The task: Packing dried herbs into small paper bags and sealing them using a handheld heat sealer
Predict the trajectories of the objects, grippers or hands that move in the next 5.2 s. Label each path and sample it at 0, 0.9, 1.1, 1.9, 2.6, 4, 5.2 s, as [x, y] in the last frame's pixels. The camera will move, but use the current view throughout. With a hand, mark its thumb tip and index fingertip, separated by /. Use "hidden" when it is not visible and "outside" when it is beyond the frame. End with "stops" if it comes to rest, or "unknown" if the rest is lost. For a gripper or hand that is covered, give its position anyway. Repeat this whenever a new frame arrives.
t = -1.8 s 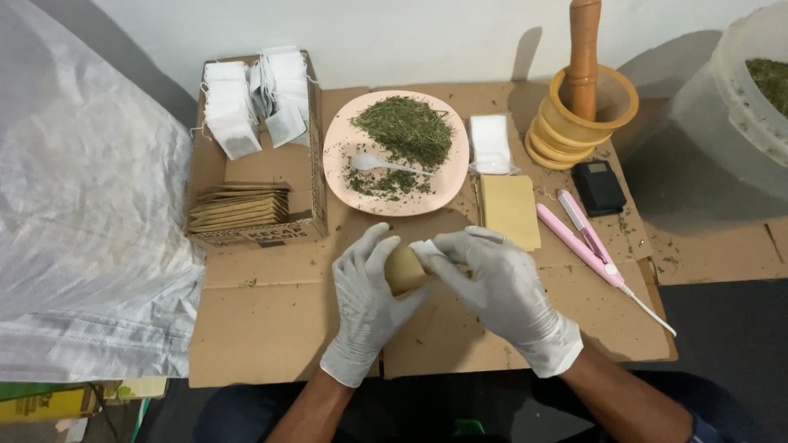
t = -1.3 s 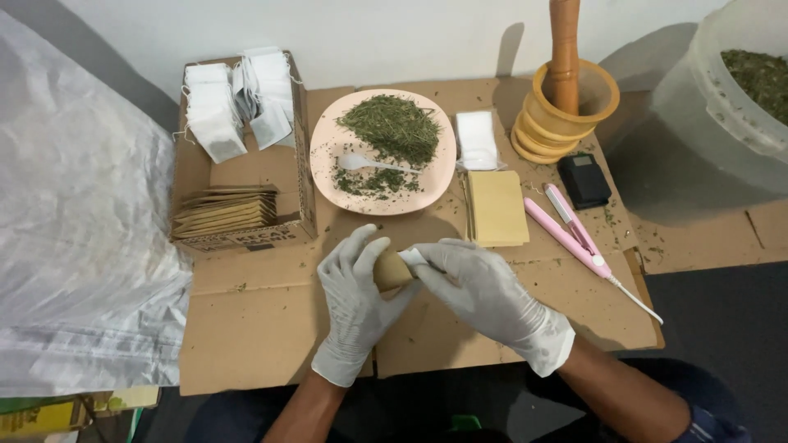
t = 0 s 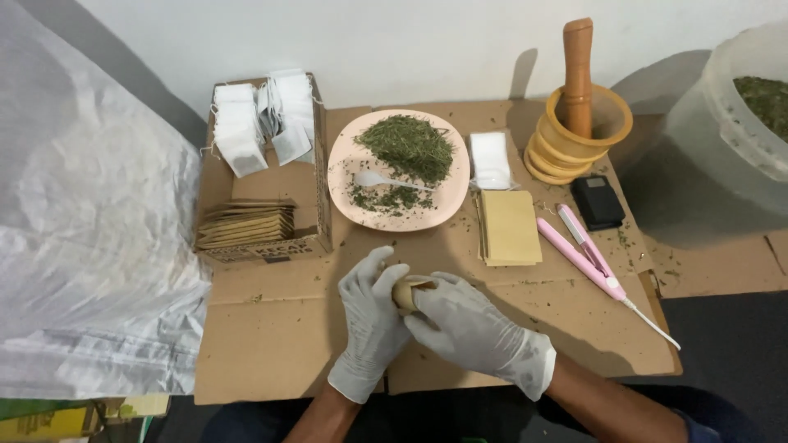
brown paper pouch: [409, 294] [431, 287] [433, 294] [439, 283] [428, 279] [421, 315] [423, 330]
left hand: [417, 290]/[404, 266] [398, 302]/[405, 289] [406, 313]/[408, 293] [417, 309]/[421, 292] [414, 305]/[417, 284] [407, 293]/[408, 282] [399, 301]/[411, 290]
right hand: [413, 323]/[414, 316] [474, 324]/[441, 298] [476, 332]/[439, 308] [468, 305]/[455, 289] [476, 296]/[475, 269] [442, 293]/[436, 283] [450, 307]/[434, 289]

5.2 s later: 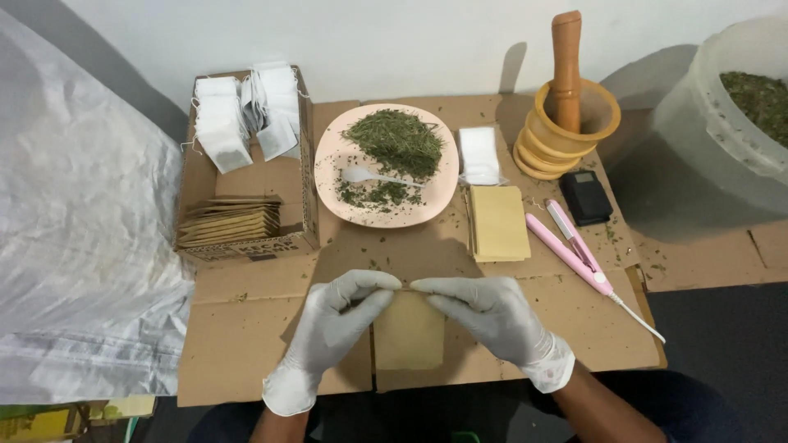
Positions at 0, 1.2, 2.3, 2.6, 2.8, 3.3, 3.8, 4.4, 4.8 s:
brown paper pouch: [409, 329] [431, 291] [410, 272] [424, 283] [423, 283] [417, 298] [422, 302] [415, 301] hidden
pink handheld heat sealer: [571, 250] [571, 250] [597, 234] [504, 279] [474, 281] [465, 279] [466, 280] [452, 282] [453, 260]
left hand: [385, 300]/[397, 289] [415, 308]/[422, 296] [398, 294]/[405, 276] [412, 306]/[418, 293] [410, 310]/[418, 298] [411, 312]/[419, 296] [412, 315]/[418, 306] [431, 304]/[428, 255] [426, 278]/[427, 244]
right hand: [436, 305]/[420, 287] [456, 283]/[458, 237] [598, 261]/[595, 224] [500, 310]/[483, 258] [473, 316]/[464, 262] [468, 307]/[460, 263] [468, 305]/[458, 267] [454, 301]/[445, 265] [457, 280]/[448, 244]

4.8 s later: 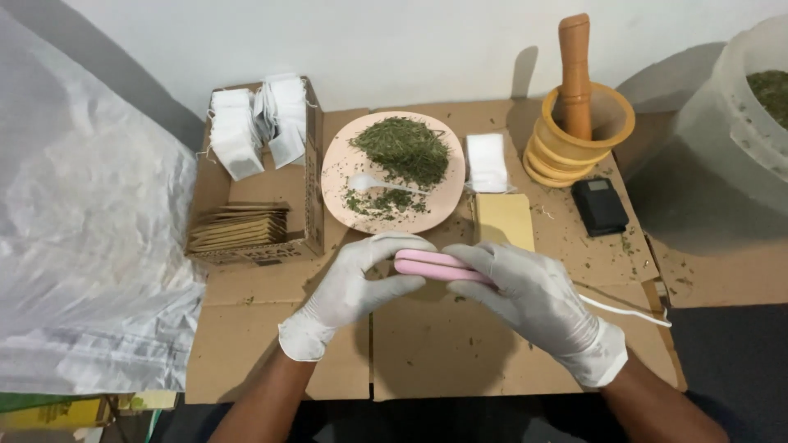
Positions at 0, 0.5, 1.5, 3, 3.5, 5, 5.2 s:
brown paper pouch: hidden hidden [443, 264] [453, 247] [449, 249] [416, 285] [416, 286]
pink handheld heat sealer: [451, 267] [458, 257] [479, 233] [495, 221] [487, 226] [452, 264] [450, 266]
left hand: [425, 285]/[428, 250] [433, 275]/[433, 239] [421, 269]/[427, 240] [422, 285]/[429, 248] [418, 274]/[420, 257] [415, 282]/[415, 275] [413, 282]/[412, 279]
right hand: [458, 287]/[449, 250] [464, 277]/[453, 236] [480, 250]/[481, 226] [495, 240]/[497, 202] [491, 244]/[486, 209] [454, 268]/[443, 256] [453, 270]/[439, 260]

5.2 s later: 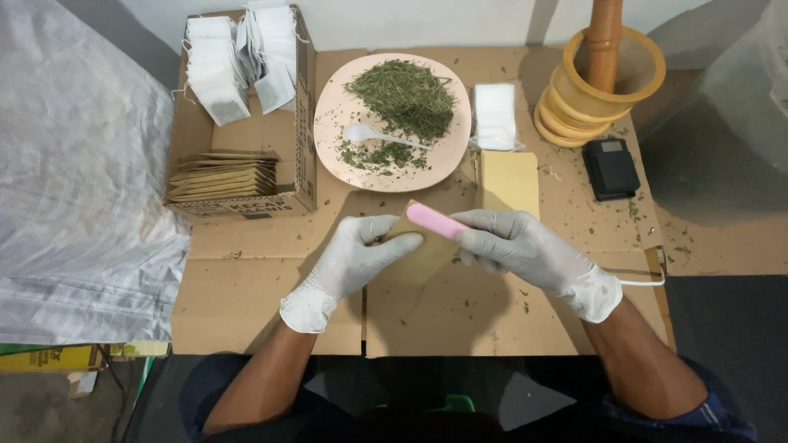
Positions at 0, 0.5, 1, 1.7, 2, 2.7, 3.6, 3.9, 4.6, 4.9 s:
left hand: [415, 245]/[414, 242] [419, 244]/[418, 245] [420, 237]/[423, 238] [420, 234]/[424, 238] [414, 232]/[422, 229] [418, 238]/[414, 197] [422, 255]/[424, 217] stops
right hand: [460, 235]/[444, 223] [459, 237]/[446, 220] [452, 238]/[448, 209] [455, 239]/[451, 202] [455, 238]/[453, 202] [453, 246]/[449, 208] [456, 256]/[447, 214] stops

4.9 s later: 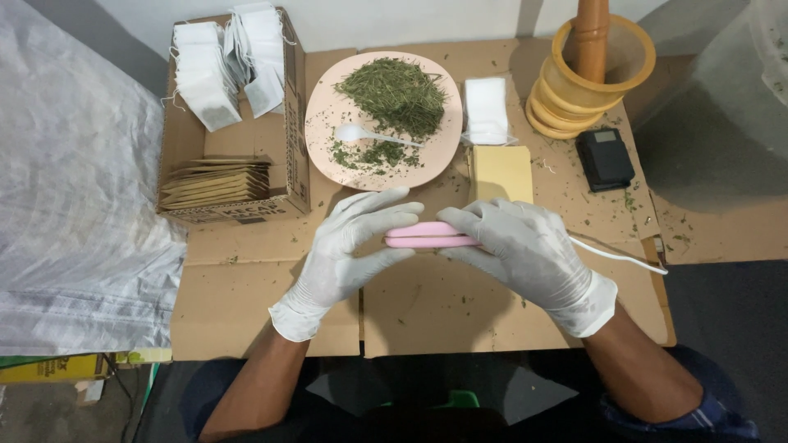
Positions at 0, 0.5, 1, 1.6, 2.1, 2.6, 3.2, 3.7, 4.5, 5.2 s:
brown paper pouch: hidden hidden [422, 236] [418, 220] [408, 213] [389, 206] [389, 189] [321, 151] [201, 85] [225, 137]
pink handheld heat sealer: [441, 235] [440, 235] [456, 219] [534, 178] [588, 198] [582, 203] [584, 215] stops
left hand: [419, 253]/[418, 215] [418, 253]/[418, 213] [389, 233]/[394, 213] [379, 220]/[388, 200] [372, 210]/[378, 190] [360, 194]/[368, 187] [360, 192]/[379, 210] [385, 174]/[380, 147] [157, 70]/[169, 64] [202, 130]/[203, 120]
right hand: [453, 250]/[440, 213] [451, 251]/[444, 216] [460, 242]/[456, 201] [522, 204]/[518, 118] [586, 214]/[611, 196] [567, 218]/[600, 178] [441, 199]/[440, 190] [431, 195]/[434, 177] [500, 151]/[501, 117] [491, 262]/[480, 246]

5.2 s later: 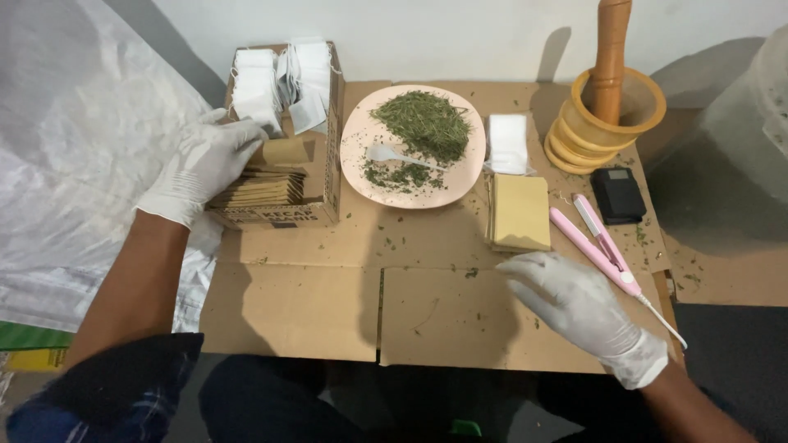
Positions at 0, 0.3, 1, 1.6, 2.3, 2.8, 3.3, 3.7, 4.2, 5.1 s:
brown paper pouch: [278, 153] [282, 162] [287, 171] [290, 177] [288, 162] stops
white tea bag: [307, 113] [307, 113] [307, 113] [307, 113] [315, 111] [319, 119] [312, 114] [286, 107] [460, 197] [493, 238]
left hand: [257, 145]/[260, 137] [257, 154]/[257, 153] [295, 139]/[293, 148] [306, 148]/[291, 171] [310, 126]/[304, 111] [321, 134]/[310, 125] [309, 123]/[309, 124] [292, 100]/[290, 105] [444, 225]/[440, 203] [486, 243]/[472, 191]
right hand: [512, 285]/[502, 269] [499, 295]/[489, 284] [484, 301]/[473, 292] [484, 300]/[475, 293] [487, 300]/[475, 285] [488, 301]/[476, 286] [489, 301]/[476, 287] [492, 298]/[479, 284] [478, 264]/[504, 194] [494, 259]/[486, 246]

